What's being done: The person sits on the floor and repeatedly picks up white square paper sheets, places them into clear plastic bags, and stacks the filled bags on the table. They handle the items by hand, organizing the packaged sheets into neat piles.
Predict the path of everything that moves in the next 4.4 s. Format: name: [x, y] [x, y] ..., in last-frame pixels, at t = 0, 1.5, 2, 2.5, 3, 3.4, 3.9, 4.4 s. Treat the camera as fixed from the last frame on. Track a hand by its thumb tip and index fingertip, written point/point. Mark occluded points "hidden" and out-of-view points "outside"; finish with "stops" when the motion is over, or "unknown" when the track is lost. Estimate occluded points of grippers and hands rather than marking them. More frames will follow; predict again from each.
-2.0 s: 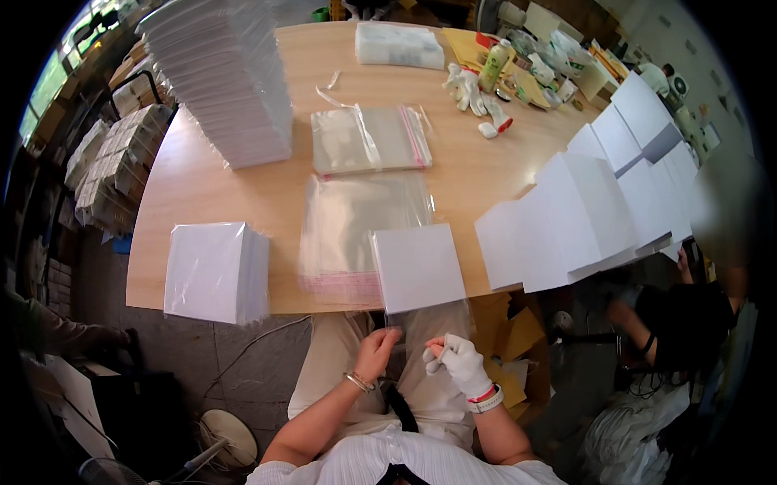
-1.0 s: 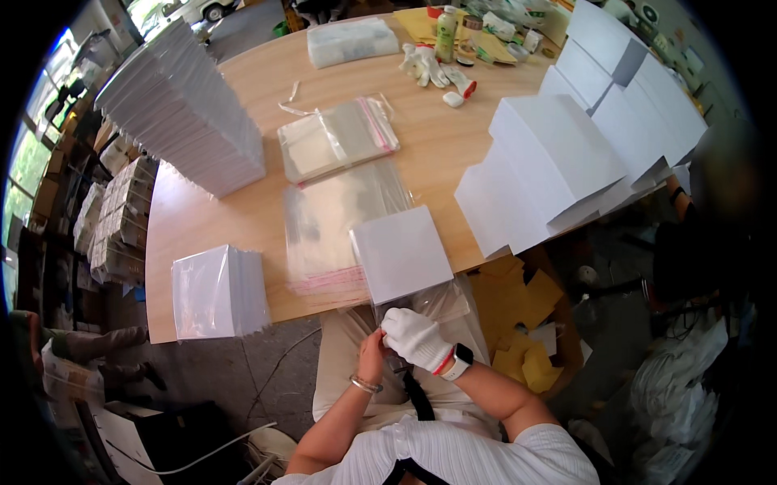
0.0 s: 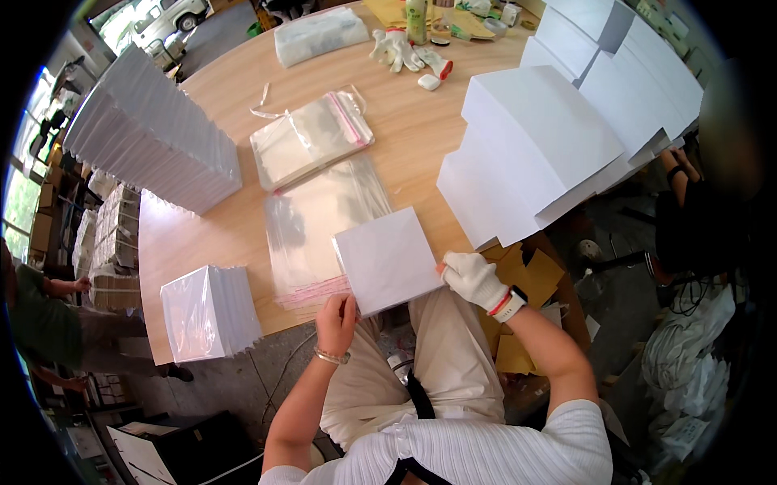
white paper stack in clear bag: [387, 261] [194, 309] [184, 318] stops
stack of white square sheets: [549, 124] hidden [556, 117] [555, 123] [554, 161] [551, 163] [581, 171] [423, 302]
left hand: [355, 304]/[353, 304] [167, 339]/[163, 326] [514, 265]/[539, 237] [546, 237]/[561, 217] [527, 226]/[551, 228] [529, 223]/[540, 214] [507, 274]/[514, 261] [325, 259]/[324, 250]
right hand: [443, 270]/[451, 273] [239, 341]/[228, 328] [572, 203]/[575, 181] [590, 206]/[592, 177] [564, 260]/[572, 234] [605, 275]/[608, 253] [642, 231]/[620, 198] [477, 314]/[466, 286]

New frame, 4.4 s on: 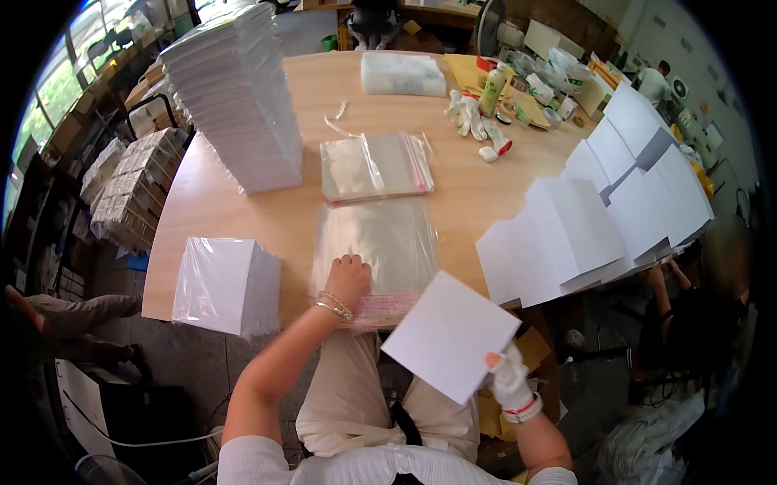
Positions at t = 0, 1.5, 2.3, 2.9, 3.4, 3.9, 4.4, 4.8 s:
stack of white square sheets: [450, 336] [435, 338] [421, 292] stops
clear plastic bag: [376, 258] [432, 341] [421, 296] stops
left hand: [359, 278]/[361, 269] [430, 363]/[432, 356] [426, 364]/[422, 351] [385, 363]/[401, 364] [375, 347]/[380, 336] [383, 347]/[382, 342] [378, 319]/[376, 324] [374, 314]/[367, 312]
right hand: [496, 354]/[485, 332] [460, 361]/[453, 359] [449, 336]/[438, 326] [400, 376]/[400, 368] [478, 337]/[482, 329] [473, 335]/[475, 335] [466, 314]/[469, 322] [467, 314]/[469, 322]

